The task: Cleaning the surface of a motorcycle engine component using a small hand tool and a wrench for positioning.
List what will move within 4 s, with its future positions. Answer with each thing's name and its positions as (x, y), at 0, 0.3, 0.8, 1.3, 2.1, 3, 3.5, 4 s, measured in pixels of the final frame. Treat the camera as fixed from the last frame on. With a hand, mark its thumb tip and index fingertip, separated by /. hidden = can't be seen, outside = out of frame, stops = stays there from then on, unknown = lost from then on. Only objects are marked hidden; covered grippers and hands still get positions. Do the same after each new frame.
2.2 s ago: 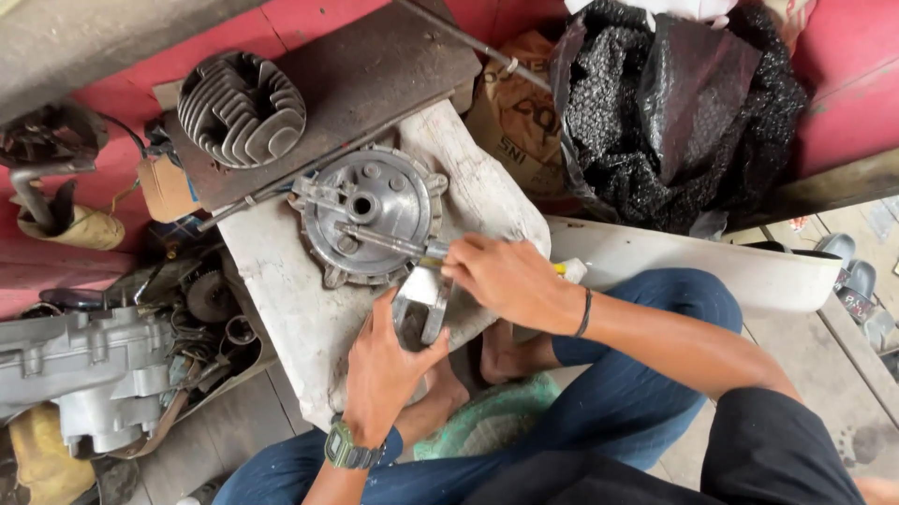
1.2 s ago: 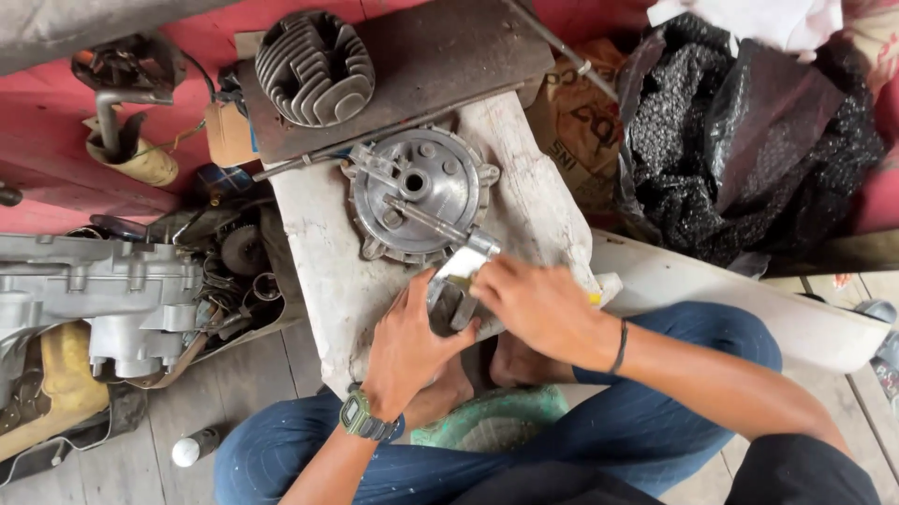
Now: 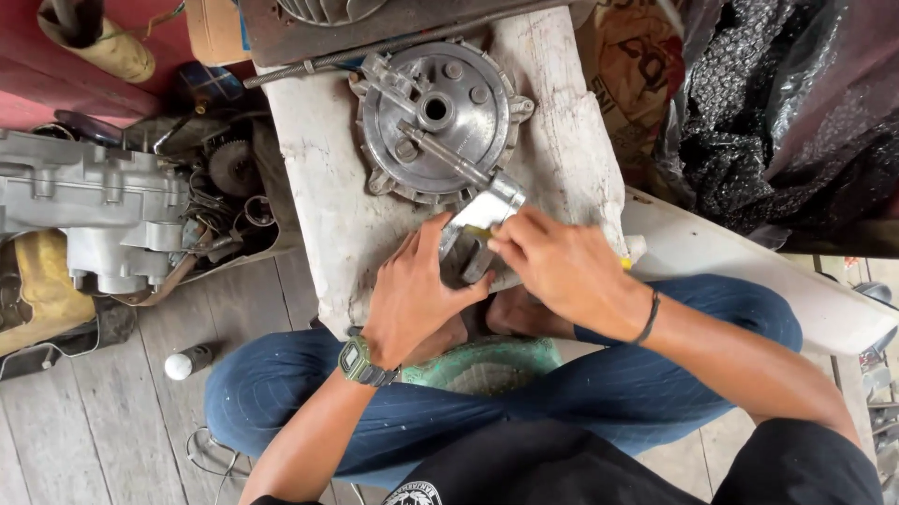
small yellow-handled wire brush: (548, 248) (556, 213) (552, 211) (550, 207) (491, 198) (504, 181) (499, 199) (550, 205)
right hand: (497, 239)/(511, 245) (507, 205)/(519, 212) (499, 201)/(514, 207) (495, 200)/(514, 207) (460, 234)/(456, 250) (481, 213)/(473, 241) (454, 235)/(472, 234) (516, 215)/(510, 204)

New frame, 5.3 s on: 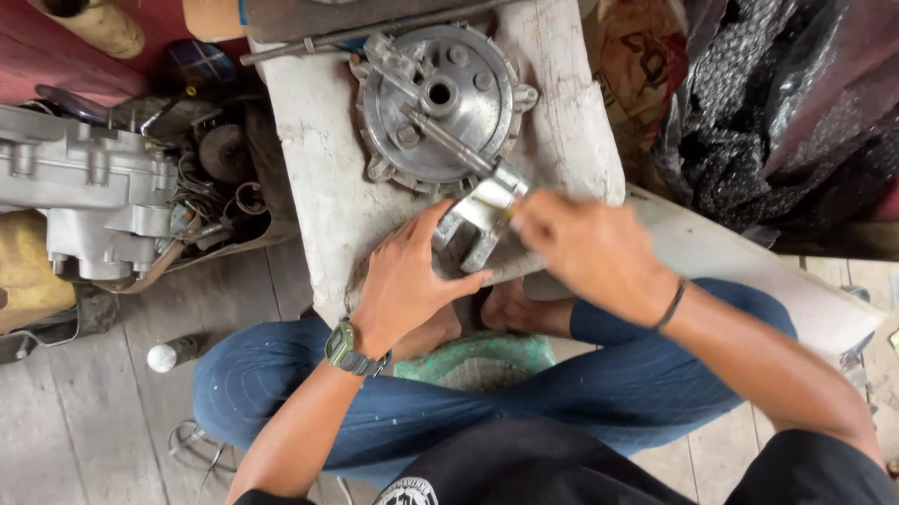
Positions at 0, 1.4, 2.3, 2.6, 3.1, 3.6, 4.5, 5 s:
small yellow-handled wire brush: (556, 229) (573, 222) (565, 226) (571, 215) (572, 219) (560, 229) (551, 243) (553, 230)
right hand: (523, 219)/(539, 225) (536, 205)/(548, 224) (534, 212)/(545, 222) (537, 200)/(547, 211) (536, 204)/(544, 213) (544, 230)/(530, 215) (538, 250)/(517, 224) (547, 240)/(529, 226)

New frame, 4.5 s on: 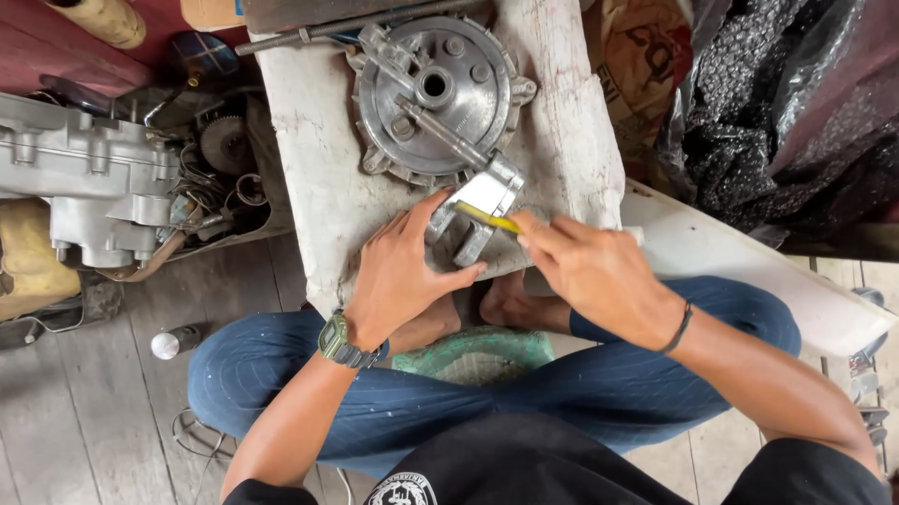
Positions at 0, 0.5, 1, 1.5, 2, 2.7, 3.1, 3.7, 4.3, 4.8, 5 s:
small yellow-handled wire brush: (545, 236) (547, 222) (550, 216) (562, 202) (565, 201) (552, 220) (546, 232) (544, 231) (565, 198) (558, 211) (565, 198)
right hand: (531, 243)/(510, 216) (541, 233)/(522, 218) (544, 228)/(521, 211) (550, 206)/(533, 192) (553, 208)/(530, 186) (541, 230)/(519, 212) (531, 240)/(507, 217) (535, 238)/(508, 211) (555, 206)/(538, 188) (548, 222)/(524, 196) (555, 204)/(538, 175)

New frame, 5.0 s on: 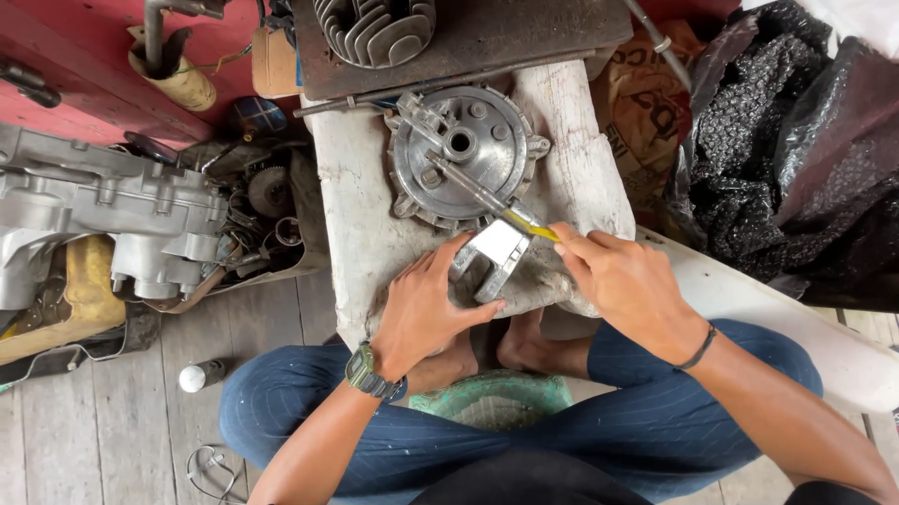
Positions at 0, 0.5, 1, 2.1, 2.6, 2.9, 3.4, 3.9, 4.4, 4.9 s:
small yellow-handled wire brush: (577, 245) (577, 249) (578, 249) (563, 270) (557, 277) (567, 262) (573, 252) (574, 253) (579, 222) (573, 206)
right hand: (568, 250)/(552, 225) (568, 254)/(553, 230) (567, 258)/(555, 241) (556, 277)/(538, 255) (547, 280)/(523, 262) (560, 270)/(542, 264) (562, 260)/(545, 244) (566, 260)/(544, 238) (572, 234)/(556, 216) (546, 224)/(572, 222)

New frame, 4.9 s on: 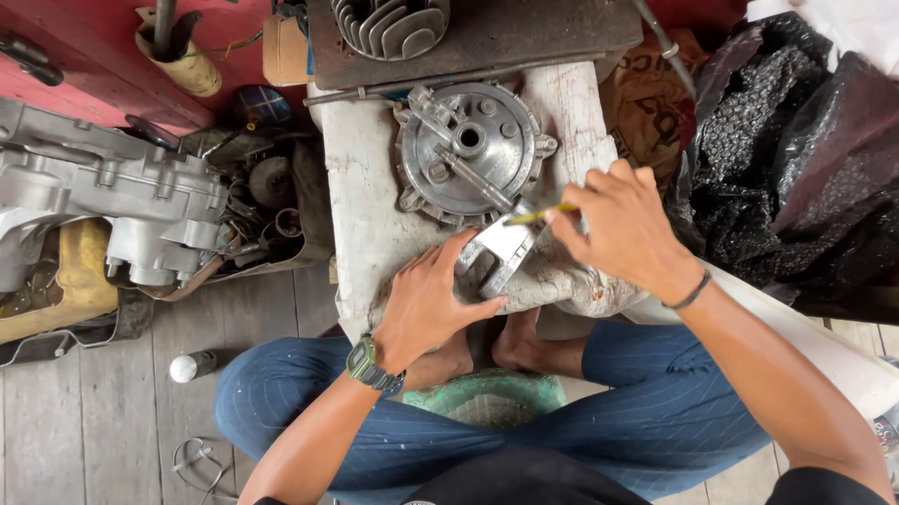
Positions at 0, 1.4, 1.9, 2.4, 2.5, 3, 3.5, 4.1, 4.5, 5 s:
small yellow-handled wire brush: (582, 203) (559, 216) (556, 225) (556, 231) (569, 207) (591, 237) (588, 250) (580, 265) (583, 256) (586, 252)
right hand: (555, 221)/(580, 219) (525, 246)/(539, 237) (520, 257)/(538, 245) (519, 263)/(540, 247) (533, 236)/(550, 230) (543, 237)/(556, 235) (537, 235)/(544, 242) (523, 249)/(533, 246) (532, 238)/(536, 239) (536, 236)/(541, 244)

